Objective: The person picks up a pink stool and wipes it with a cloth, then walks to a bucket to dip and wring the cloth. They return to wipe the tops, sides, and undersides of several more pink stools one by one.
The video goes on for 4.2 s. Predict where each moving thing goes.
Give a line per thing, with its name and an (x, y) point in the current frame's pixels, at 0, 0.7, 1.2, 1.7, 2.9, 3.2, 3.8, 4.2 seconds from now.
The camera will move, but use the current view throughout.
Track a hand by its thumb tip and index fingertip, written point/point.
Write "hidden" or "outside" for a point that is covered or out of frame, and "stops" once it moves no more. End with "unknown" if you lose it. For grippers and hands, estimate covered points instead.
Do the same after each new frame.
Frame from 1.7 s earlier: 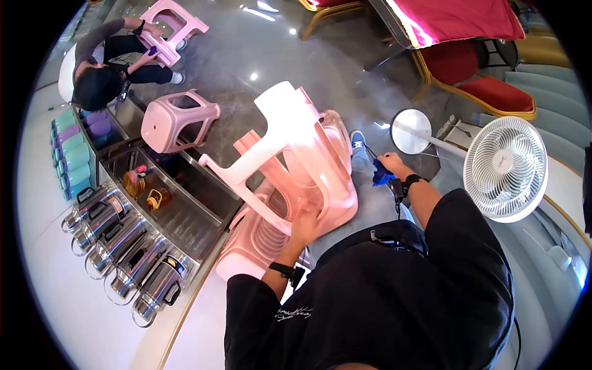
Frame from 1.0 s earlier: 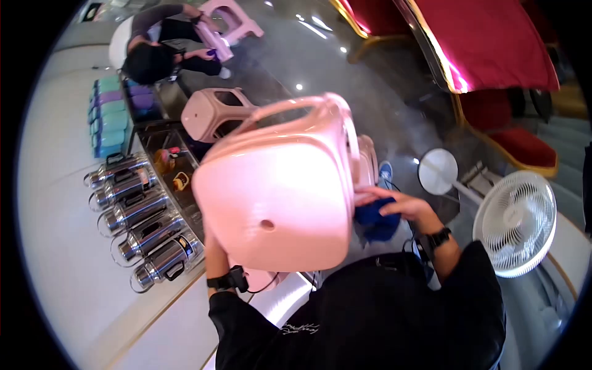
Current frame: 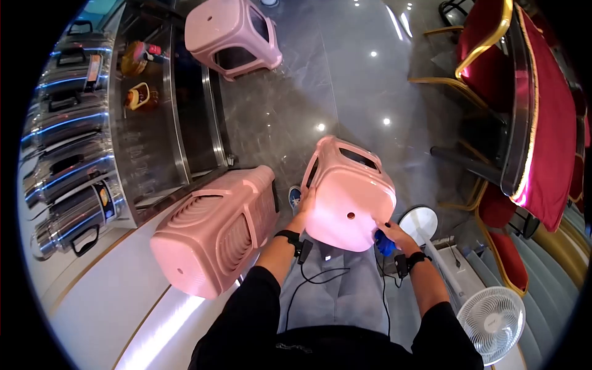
pink plastic stool: (350, 202) (266, 130) (239, 110) hidden hidden hidden hidden hidden
blue cloth: (384, 243) (316, 154) (314, 145) outside hidden hidden hidden hidden
left hand: (312, 182)/(320, 184) (226, 120)/(240, 123) (217, 120)/(210, 115) unknown
right hand: (375, 220)/(375, 224) (300, 133)/(304, 130) (312, 123)/(309, 125) outside unknown

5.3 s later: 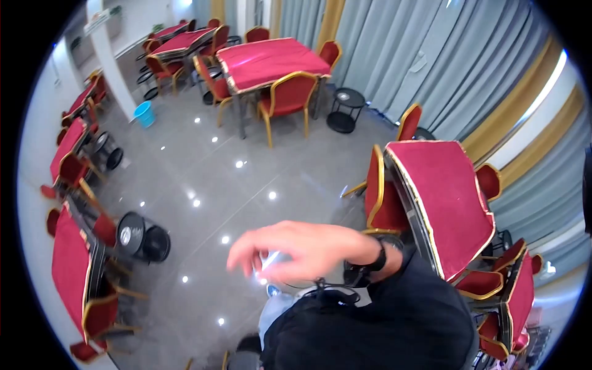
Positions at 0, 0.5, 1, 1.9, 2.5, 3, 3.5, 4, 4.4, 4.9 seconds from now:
blue cloth: hidden (162, 198) (155, 176) (139, 117) (138, 109) (141, 113) (141, 103) (178, 82) (173, 93) (187, 106)
turquoise plastic bucket: (144, 114) (144, 114) (144, 114) (144, 114) (144, 114) (140, 112) (141, 113) (129, 114) (125, 129) (139, 166)
left hand: (269, 358)/(268, 359) (164, 197)/(162, 201) (155, 169)/(158, 175) (138, 115)/(141, 118) (137, 106)/(138, 110) (141, 110)/(142, 114) (139, 100)/(142, 105) (175, 82)/(180, 83) (170, 92)/(173, 94) (183, 106)/(188, 107)
right hand: (272, 280)/(247, 267) (289, 198)/(290, 202) (197, 102)/(197, 103) (153, 80)/(154, 81) (149, 118)/(151, 119) (145, 111)/(145, 113) (137, 109)/(139, 109) (124, 114)/(125, 114) (120, 125)/(121, 125) (135, 164)/(134, 164)

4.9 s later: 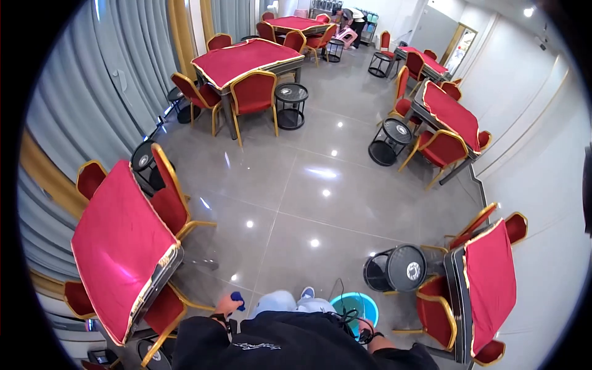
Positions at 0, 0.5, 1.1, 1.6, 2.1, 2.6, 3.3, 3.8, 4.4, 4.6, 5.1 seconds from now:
blue cloth: (238, 300) (264, 191) (303, 88) (332, 51) (336, 38) (342, 28) (348, 24) (346, 26) (343, 32) (342, 33) (345, 38)
turquoise plastic bucket: (354, 314) (359, 208) (369, 144) (373, 100) (369, 75) (367, 52) (360, 40) (350, 42) (345, 45) stops
left hand: (243, 303)/(238, 299) (269, 186)/(266, 193) (306, 87)/(302, 90) (334, 51)/(330, 52) (338, 37)/(335, 38) (343, 28)/(340, 28) (349, 24)/(346, 24) (347, 25)/(344, 26) (344, 31)/(341, 32) (343, 32)/(340, 34) (345, 37)/(344, 38)
right hand: (357, 319)/(357, 324) (367, 213)/(370, 214) (370, 134)/(371, 142) (373, 92)/(375, 97) (371, 67)/(373, 72) (368, 45)/(370, 49) (360, 34)/(361, 36) (351, 37)/(351, 38) (346, 39)/(346, 40) stops

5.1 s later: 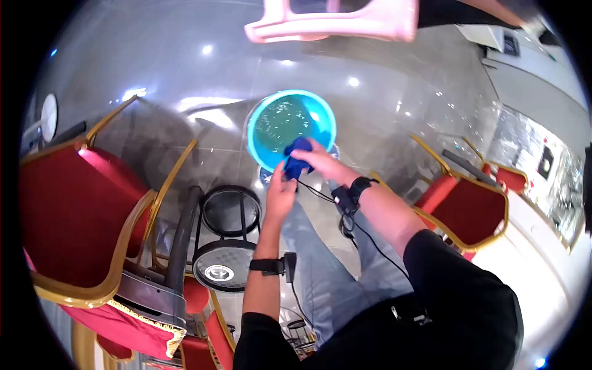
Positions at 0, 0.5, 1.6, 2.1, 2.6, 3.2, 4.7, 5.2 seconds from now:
blue cloth: (297, 158) (295, 134) (296, 142) (292, 146) (295, 149) (300, 142) (267, 159) (273, 245)
left hand: (296, 182)/(286, 164) (282, 174)/(283, 168) (276, 141)/(290, 137) (278, 135)/(296, 135) (287, 133)/(294, 133) (302, 138)/(299, 141) (268, 150)/(262, 154) (259, 237)/(265, 226)
right hand: (293, 153)/(295, 144) (288, 134)/(291, 120) (289, 146)/(287, 139) (289, 150)/(286, 138) (289, 146)/(289, 140) (292, 140)/(290, 144) (297, 147)/(302, 140) (270, 232)/(262, 232)

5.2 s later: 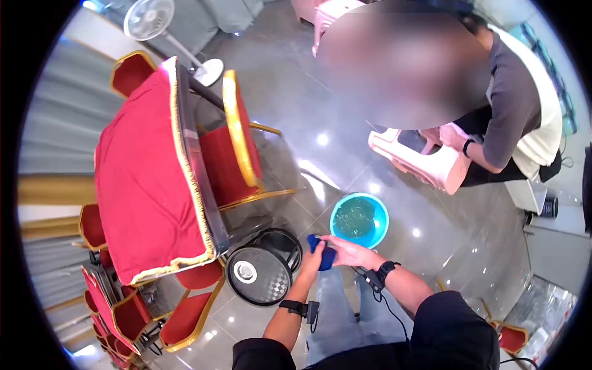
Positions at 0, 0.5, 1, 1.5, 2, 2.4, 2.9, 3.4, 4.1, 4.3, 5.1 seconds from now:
blue cloth: (322, 253) (397, 264) (420, 229) (280, 39) outside outside outside outside outside outside outside
left hand: (319, 243)/(322, 245) (349, 251)/(336, 230) (259, 195)/(266, 178) (268, 22)/(286, 32) outside outside outside outside outside outside outside
right hand: (332, 237)/(323, 241) (395, 252)/(393, 249) (418, 212)/(412, 207) (274, 17)/(270, 31) outside outside outside outside outside outside outside

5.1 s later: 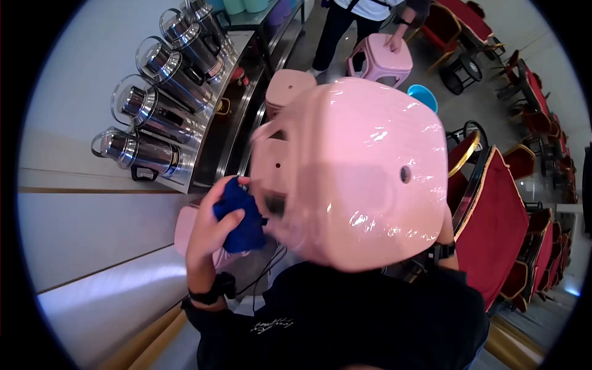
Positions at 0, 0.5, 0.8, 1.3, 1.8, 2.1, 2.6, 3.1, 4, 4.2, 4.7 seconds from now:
blue cloth: (240, 217) (248, 256) (259, 282) (259, 270) (202, 270) (199, 271) (194, 277) (161, 333) (243, 270) (240, 281) (226, 281)
pink plastic stool: (361, 174) (375, 149) (366, 153) (362, 145) stops
pink plastic stool: (190, 231) (190, 231) (190, 231) (190, 231) (203, 232) (206, 234) (197, 238) (194, 272) (360, 220) (354, 204) (362, 202)
left hand: (240, 216)/(242, 183) (240, 242)/(247, 241) (252, 269)/(257, 272) (251, 261)/(255, 262) (191, 268)/(195, 268) (189, 267)/(193, 264) (183, 270)/(186, 264) (154, 326)/(151, 305) (241, 259)/(248, 260) (234, 267)/(242, 270) (218, 273)/(223, 274)
right hand: (436, 193)/(423, 188) (404, 155)/(397, 151) (391, 162)/(385, 161) (371, 177)/(370, 180) (234, 217)/(234, 217) (217, 206)/(221, 206) (196, 204)/(203, 208) (208, 226)/(203, 229) (388, 231)/(384, 224) (382, 216)/(379, 211) (394, 212)/(392, 212)

